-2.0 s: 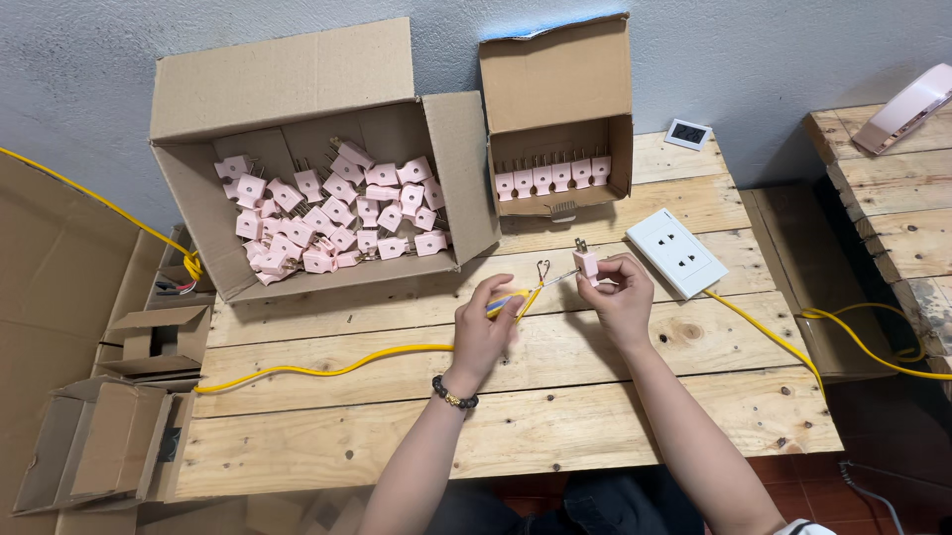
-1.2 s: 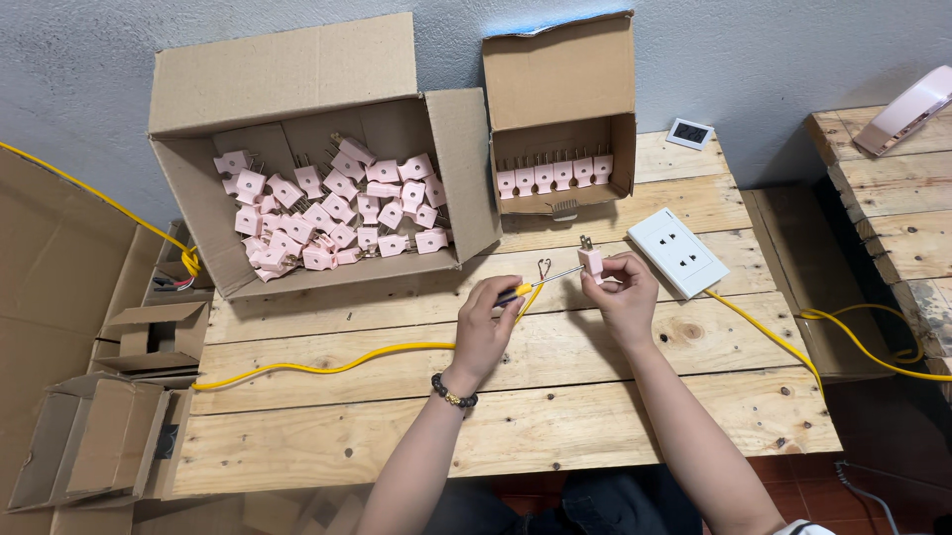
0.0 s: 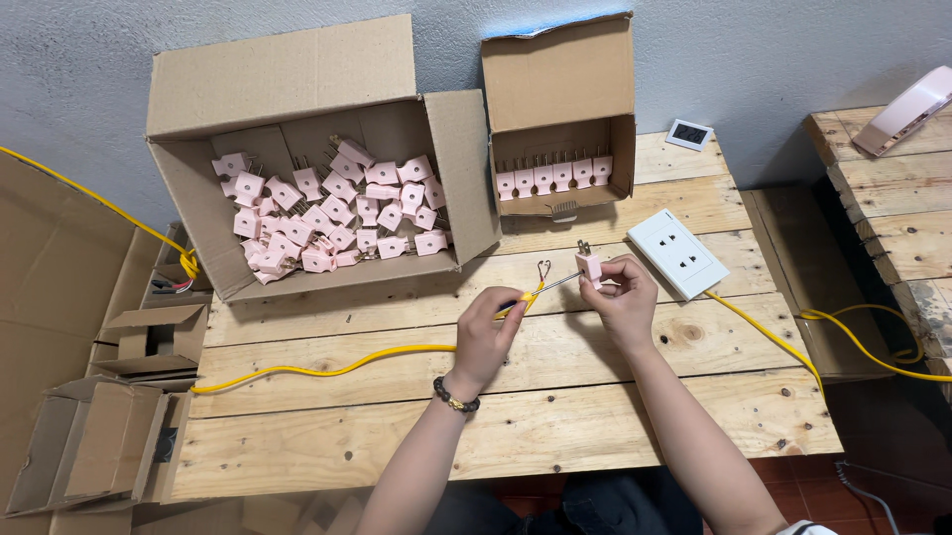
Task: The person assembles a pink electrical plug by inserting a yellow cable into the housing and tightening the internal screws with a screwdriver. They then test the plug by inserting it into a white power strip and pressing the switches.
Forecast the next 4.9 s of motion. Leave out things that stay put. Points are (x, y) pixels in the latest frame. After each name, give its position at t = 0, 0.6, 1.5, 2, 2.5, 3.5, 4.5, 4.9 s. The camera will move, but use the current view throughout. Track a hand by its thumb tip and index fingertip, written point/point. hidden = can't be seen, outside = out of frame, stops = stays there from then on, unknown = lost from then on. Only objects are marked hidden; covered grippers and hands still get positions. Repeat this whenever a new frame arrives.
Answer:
yellow and blue screwdriver: (528, 296) (531, 300) (600, 369) (603, 372) (590, 354) (563, 319) (521, 292) (542, 306)
pink plug: (589, 266) (588, 269) (518, 154) (505, 149) stops
pink plug housing: (414, 169) (414, 169) (414, 169) (414, 169) (414, 169) (559, 231) (607, 276) (615, 281)
left hand: (524, 303)/(519, 293) (532, 309)/(535, 292) (599, 378)/(598, 364) (597, 380)/(592, 368) (596, 374)/(590, 370) (566, 327)/(563, 323) (523, 297)/(518, 288) (545, 310)/(541, 300)
right hand: (580, 279)/(598, 271) (581, 282)/(598, 267) (515, 164)/(524, 150) (515, 160)/(526, 151) (409, 214)/(408, 213) (561, 243)/(554, 219) (625, 267)/(602, 257) (619, 269)/(609, 261)

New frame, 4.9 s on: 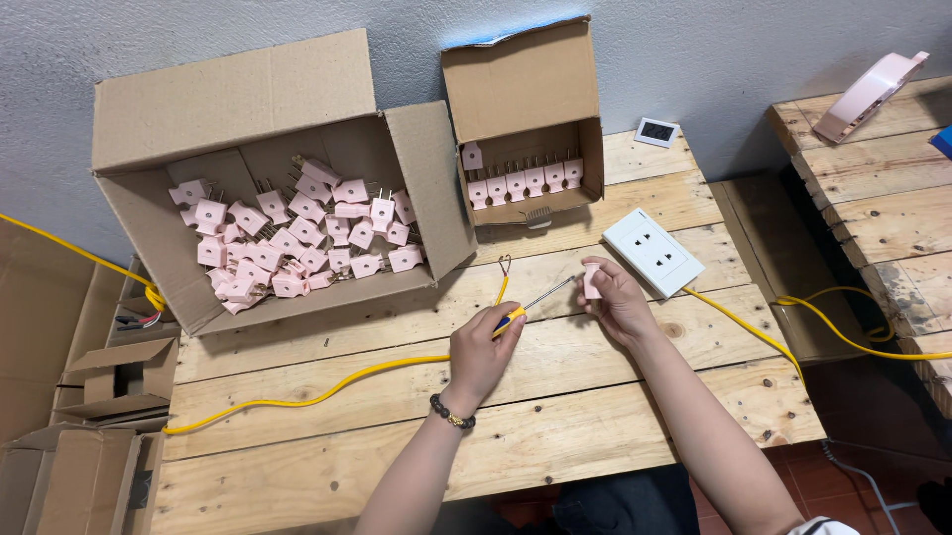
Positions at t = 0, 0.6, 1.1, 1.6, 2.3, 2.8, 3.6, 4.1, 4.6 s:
pink plug housing: (592, 281) (580, 268) (571, 275) stops
left hand: (522, 317)/(519, 307) (519, 316)/(514, 303) (516, 315)/(520, 305) (514, 315)/(521, 304) (500, 304)/(511, 312) (517, 313)/(515, 294) (495, 304)/(503, 305) (506, 309)/(508, 296) (496, 302)/(505, 304)
right hand: (595, 269)/(584, 261) (579, 284)/(578, 252) (569, 293)/(572, 258) (569, 297)/(577, 258) (564, 296)/(577, 262) (563, 294)/(577, 260) (568, 288)/(571, 259) stops

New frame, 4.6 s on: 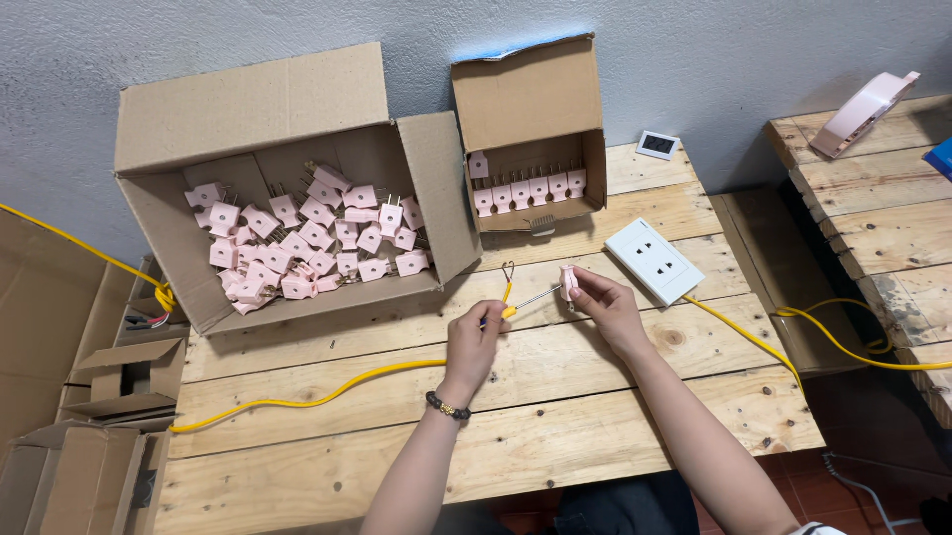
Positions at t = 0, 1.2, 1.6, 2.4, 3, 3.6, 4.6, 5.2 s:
pink plug housing: (568, 284) (567, 285) (567, 283) (573, 277) (569, 281) (565, 284) (572, 281) (585, 272)
left hand: (498, 306)/(506, 309) (502, 305)/(508, 307) (505, 308)/(510, 307) (511, 310)/(508, 303) (518, 319)/(523, 313) (505, 308)/(506, 299) stops
right hand: (571, 290)/(574, 266) (566, 293)/(575, 272) (560, 296)/(574, 276) (586, 279)/(569, 271) (583, 281)/(568, 270) (571, 288)/(569, 269) (570, 286)/(581, 271) (581, 277)/(586, 267)

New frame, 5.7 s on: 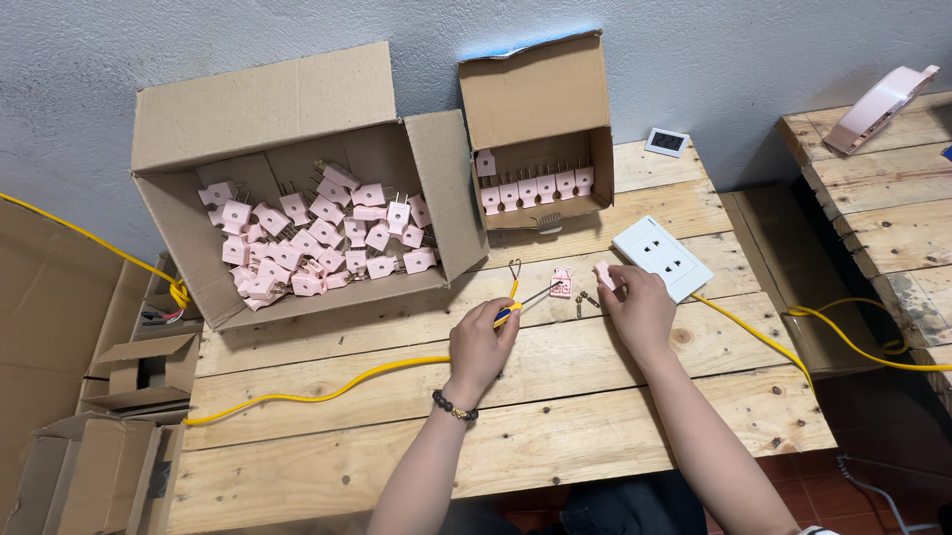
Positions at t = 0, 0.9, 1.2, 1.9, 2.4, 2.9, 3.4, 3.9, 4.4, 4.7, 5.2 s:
yellow and blue screwdriver: (515, 308) (512, 306) (520, 308) (527, 314) (530, 313) (530, 312) (527, 315) (527, 318) (531, 317) (474, 303) (465, 304)
left hand: (515, 311)/(512, 305) (512, 309)/(509, 301) (520, 313)/(519, 304) (530, 319)/(528, 310) (527, 322)/(532, 306) (524, 315)/(532, 308) (531, 317)/(528, 298) (521, 318)/(527, 319) (532, 321)/(533, 306) (477, 302)/(475, 297) (514, 317)/(513, 301)
right hand: (602, 286)/(612, 272) (592, 302)/(593, 300) (591, 291)/(593, 283) (600, 280)/(594, 275) (591, 289)/(587, 283) (593, 289)/(589, 284) (591, 288)/(588, 283) (592, 287)/(589, 283) (593, 285)/(590, 279) (599, 276)/(598, 272) (596, 277)/(595, 271)

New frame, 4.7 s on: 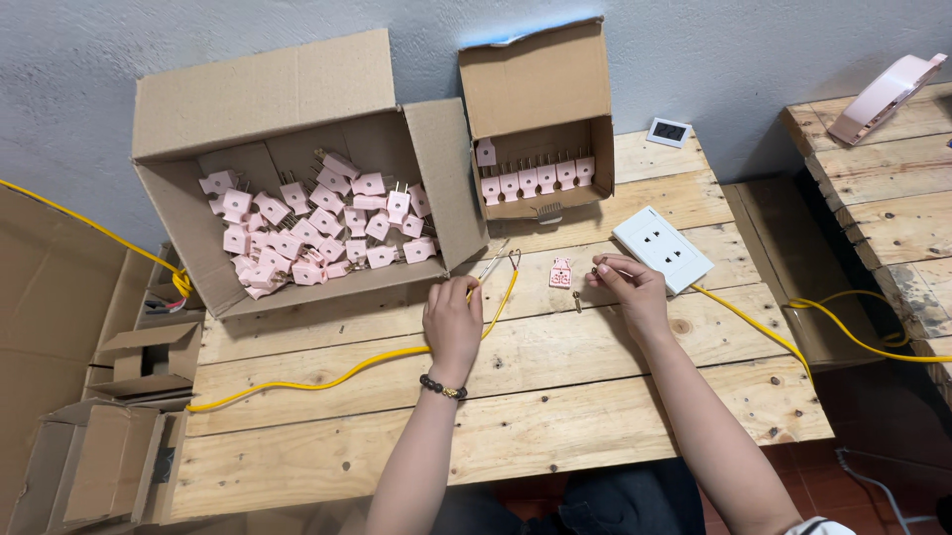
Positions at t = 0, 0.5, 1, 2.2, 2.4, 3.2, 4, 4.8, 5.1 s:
yellow and blue screwdriver: (473, 291) (465, 292) (465, 292) (465, 292) (465, 292) (465, 292) (494, 285) (500, 304) (503, 299)
yellow cable: (375, 360) (376, 358) (379, 358) (378, 371) (377, 376) (379, 382) (382, 364) stops
brass plug pin: (593, 272) (590, 274) (583, 280) (559, 299) (556, 305) (554, 306) (564, 290) stops
left hand: (477, 290)/(475, 285) (514, 305)/(512, 290) (534, 310)/(540, 297) (551, 318)/(549, 310) (551, 317)/(545, 306) (545, 313)/(539, 299) (482, 286)/(488, 279) (501, 308)/(505, 299) (500, 306)/(503, 306)
right hand: (599, 265)/(597, 261) (596, 266)/(594, 260) (588, 274)/(587, 268) (566, 299)/(565, 293) (561, 303)/(560, 298) (559, 302)/(555, 298) (568, 286)/(566, 281) stops

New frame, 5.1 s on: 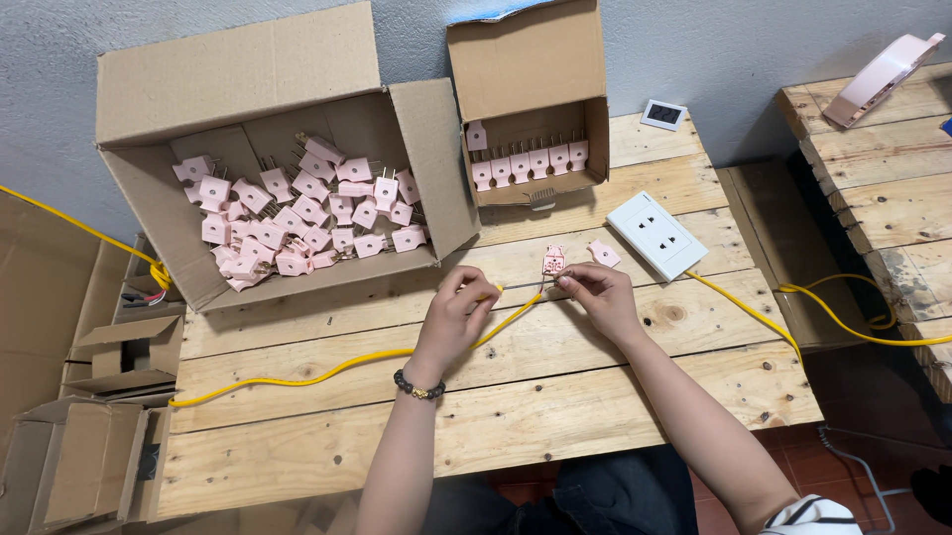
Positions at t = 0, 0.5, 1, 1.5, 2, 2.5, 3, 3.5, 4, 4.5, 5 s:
yellow and blue screwdriver: (495, 288) (491, 295) (492, 291) (494, 295) (473, 270) (489, 280) (503, 300) (519, 318) (507, 297) stops
brass plug pin: hidden hidden hidden hidden hidden (567, 288) (559, 279) (543, 293) (580, 270) (572, 266) (569, 269)
left hand: (491, 296)/(495, 296) (488, 287)/(486, 270) (499, 296)/(495, 268) (494, 294)/(503, 282) (473, 273)/(476, 262) (490, 282)/(491, 272) (516, 299)/(515, 299) (530, 307)/(536, 298) (522, 300)/(509, 270) (508, 294)/(508, 280) (505, 294)/(510, 276)
right hand: (561, 279)/(559, 274) (560, 282)/(559, 276) (562, 279)/(560, 276) (564, 279)/(562, 275) (552, 283)/(552, 279) (562, 298)/(575, 284) (561, 284)/(557, 275) (541, 300)/(542, 281) (591, 262)/(589, 260) (584, 261)/(578, 255) (576, 268)/(572, 261)

